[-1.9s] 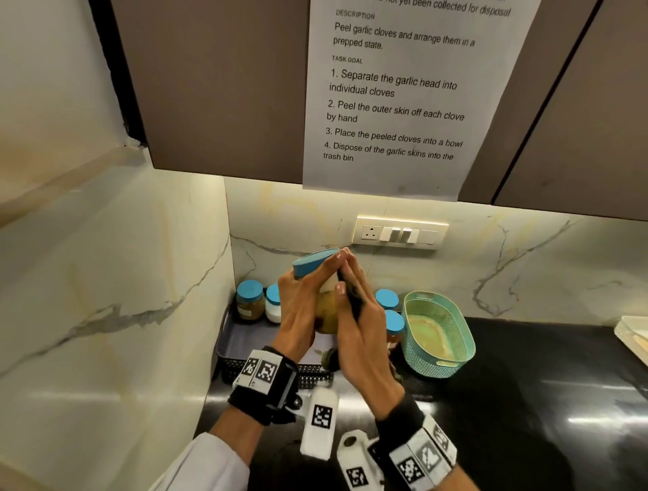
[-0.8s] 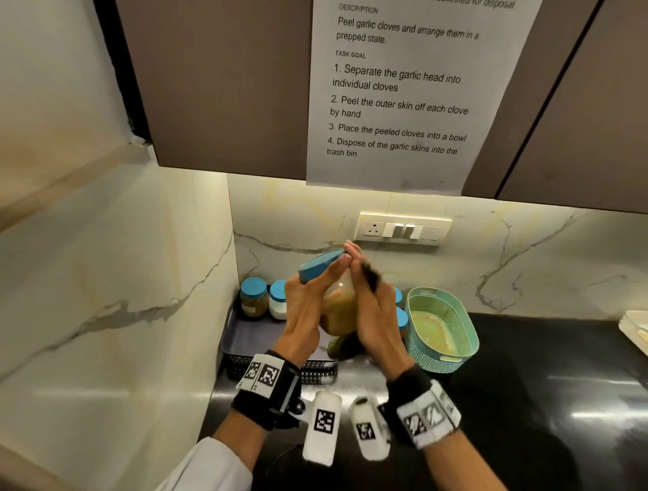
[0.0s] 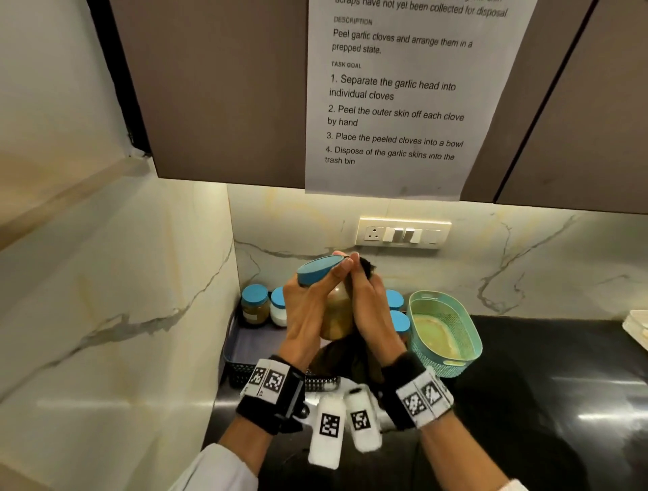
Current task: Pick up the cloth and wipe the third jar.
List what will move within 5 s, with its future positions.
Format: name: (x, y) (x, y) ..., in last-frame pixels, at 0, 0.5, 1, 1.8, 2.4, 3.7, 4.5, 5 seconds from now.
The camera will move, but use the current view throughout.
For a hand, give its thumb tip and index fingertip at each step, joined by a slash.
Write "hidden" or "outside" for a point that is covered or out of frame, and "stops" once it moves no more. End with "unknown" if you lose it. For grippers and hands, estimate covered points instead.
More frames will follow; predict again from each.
blue-lidded jar of tan powder: (334, 305) (327, 306) (344, 300) (330, 300) (332, 295) (333, 296) (327, 289) (328, 283)
dark olive cloth: (347, 352) (349, 306) (360, 360) (341, 360) (343, 348) (340, 354) (338, 344) (349, 302)
left hand: (348, 265)/(337, 265) (343, 256)/(334, 269) (355, 258)/(347, 267) (343, 262)/(317, 261) (344, 262)/(318, 263) (345, 262)/(323, 262) (333, 253)/(311, 259) (336, 242)/(310, 253)
right hand: (354, 255)/(333, 255) (337, 289)/(340, 263) (373, 266)/(358, 260) (344, 277)/(335, 260) (349, 259)/(342, 242) (362, 267)/(342, 270) (349, 264)/(343, 248) (343, 279)/(346, 249)

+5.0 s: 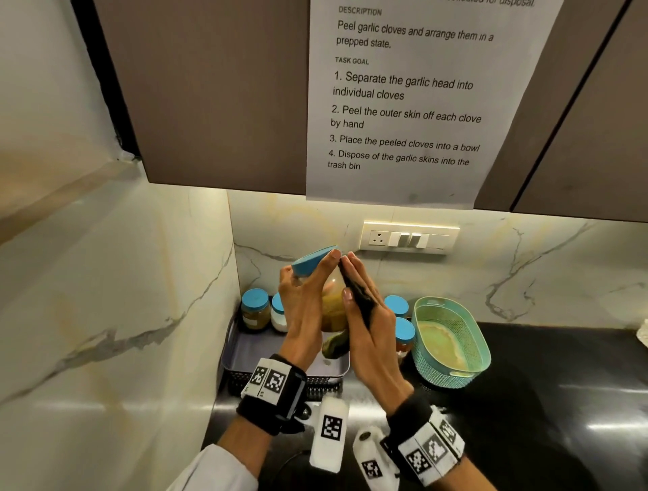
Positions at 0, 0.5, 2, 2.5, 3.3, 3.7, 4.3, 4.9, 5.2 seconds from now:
blue-lidded jar of tan powder: (330, 294) (341, 301) (343, 302) (343, 281) (363, 302) (345, 303) (331, 292) (365, 317) (378, 329)
dark olive cloth: (352, 316) (360, 346) (357, 357) (358, 319) (349, 363) (357, 353) (338, 362) (346, 385) (374, 410)
left hand: (339, 251)/(311, 261) (346, 265)/(328, 271) (350, 263)/(345, 272) (347, 262)/(345, 274) (361, 271)/(341, 271) (353, 270)/(330, 265) (352, 290)/(317, 257) (388, 326)/(362, 283) (390, 340)/(377, 295)
right hand: (346, 291)/(350, 259) (366, 276)/(355, 259) (368, 279)/(355, 264) (340, 335)/(335, 302) (395, 285)/(371, 280) (382, 291)/(364, 283) (366, 319)/(338, 311) (373, 324)/(350, 317) (394, 341)/(366, 338)

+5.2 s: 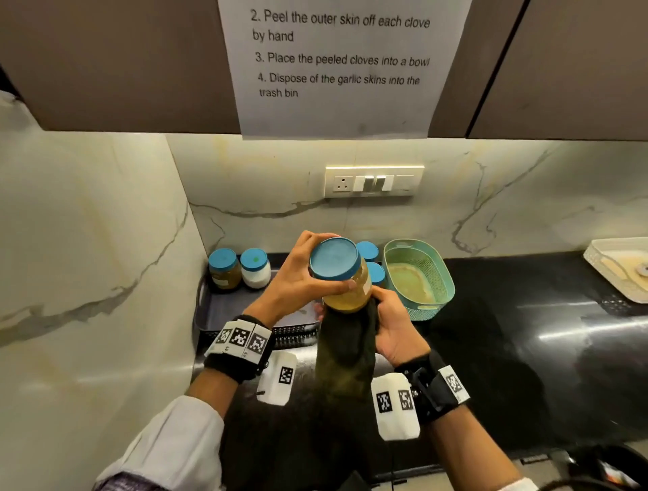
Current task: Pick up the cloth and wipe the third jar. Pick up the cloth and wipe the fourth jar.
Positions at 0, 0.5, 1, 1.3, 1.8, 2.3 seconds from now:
blue-lidded jar of tan powder: (341, 274) (385, 288) (390, 310) (390, 309) (389, 301) (383, 301)
dark olive cloth: (345, 349) (405, 347) (443, 347) (442, 336) (421, 323) (410, 319)
left hand: (352, 284)/(339, 241) (379, 300)/(384, 264) (389, 319)/(392, 296) (384, 318)/(393, 294) (399, 308)/(386, 292) (393, 309)/(383, 293)
right hand: (360, 285)/(334, 285) (412, 300)/(392, 306) (445, 313)/(430, 316) (441, 310)/(427, 308) (418, 298)/(406, 300) (407, 294)/(398, 298)

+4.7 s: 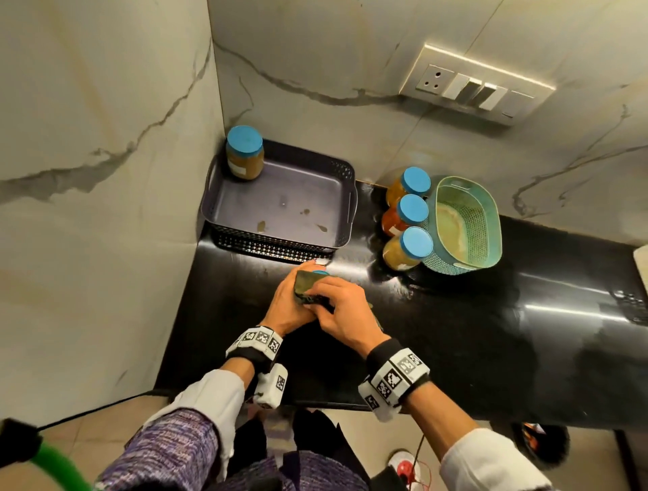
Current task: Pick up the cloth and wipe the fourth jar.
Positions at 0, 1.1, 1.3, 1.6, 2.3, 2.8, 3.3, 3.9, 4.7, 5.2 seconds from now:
blue-lidded jar of white powder: (316, 281) (314, 284) (305, 287) (315, 281) (316, 281) (305, 288) (315, 285) (315, 278) (345, 246) (350, 250)
dark olive cloth: (308, 285) (328, 267) (307, 270) (314, 283) (321, 284) (308, 265) (330, 264) (351, 294) (386, 233) (383, 251)
left hand: (320, 298)/(318, 269) (331, 295)/(327, 271) (318, 290)/(322, 272) (321, 292)/(324, 274) (325, 293)/(325, 273) (315, 285)/(318, 269) (332, 295)/(324, 272) (334, 292)/(318, 259) (368, 232)/(359, 208) (374, 233)/(363, 206)
right hand: (312, 308)/(307, 296) (330, 289)/(322, 278) (310, 292)/(303, 283) (315, 307)/(305, 296) (320, 307)/(310, 295) (308, 286)/(302, 276) (333, 283)/(323, 271) (369, 273)/(367, 272) (389, 219)/(368, 210) (389, 205)/(364, 203)

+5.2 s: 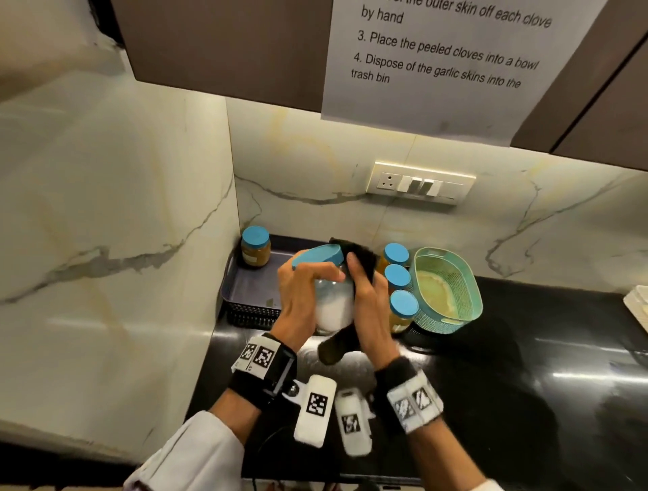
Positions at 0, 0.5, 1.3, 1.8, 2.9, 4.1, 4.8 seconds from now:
blue-lidded jar of white powder: (329, 294) (319, 289) (339, 278) (334, 273) (327, 266) (331, 265) (324, 265)
dark olive cloth: (354, 294) (342, 280) (362, 283) (367, 260) (344, 262) (358, 256) (342, 273)
left hand: (342, 278)/(337, 264) (325, 263)/(326, 261) (346, 234)/(343, 240) (345, 224)/(344, 238) (338, 214)/(337, 235) (340, 223)/(337, 234) (340, 216)/(333, 233)
right hand: (352, 260)/(337, 261) (338, 286)/(335, 260) (360, 242)/(344, 245) (354, 257)/(345, 243) (333, 264)/(338, 236) (350, 242)/(341, 226) (330, 274)/(334, 241)

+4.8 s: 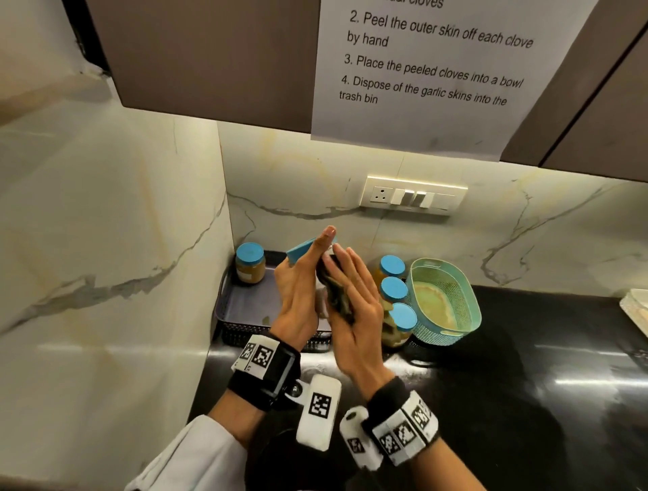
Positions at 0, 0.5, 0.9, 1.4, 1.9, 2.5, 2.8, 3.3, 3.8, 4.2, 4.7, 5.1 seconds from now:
blue-lidded jar of white powder: (320, 283) (339, 280) (353, 294) (339, 284) (345, 279) (329, 281) (360, 270) (347, 270) (349, 263) (354, 261) (374, 262) (342, 263)
dark olive cloth: (338, 292) (365, 280) (352, 346) (368, 281) (366, 308) (352, 281) (370, 314) (381, 268) (356, 315) (360, 312) (372, 318) (376, 281)
left hand: (334, 234)/(327, 250) (342, 239)/(342, 251) (374, 258)/(367, 255) (355, 232)/(351, 250) (347, 231)/(346, 243) (345, 225)/(340, 247) (360, 245)/(347, 244) (368, 232)/(349, 234) (361, 226)/(349, 225) (366, 222)/(348, 220) (402, 235)/(362, 219) (365, 217)/(353, 220)
right hand: (326, 292)/(329, 258) (355, 275)/(355, 248) (376, 264)/(362, 259) (356, 275)/(351, 248) (367, 251)/(352, 244) (340, 277)/(341, 250) (391, 259)/(384, 237) (371, 260)/(367, 236) (374, 241)/(357, 235) (377, 237)/(365, 224) (407, 247)/(394, 229) (363, 268)/(362, 236)

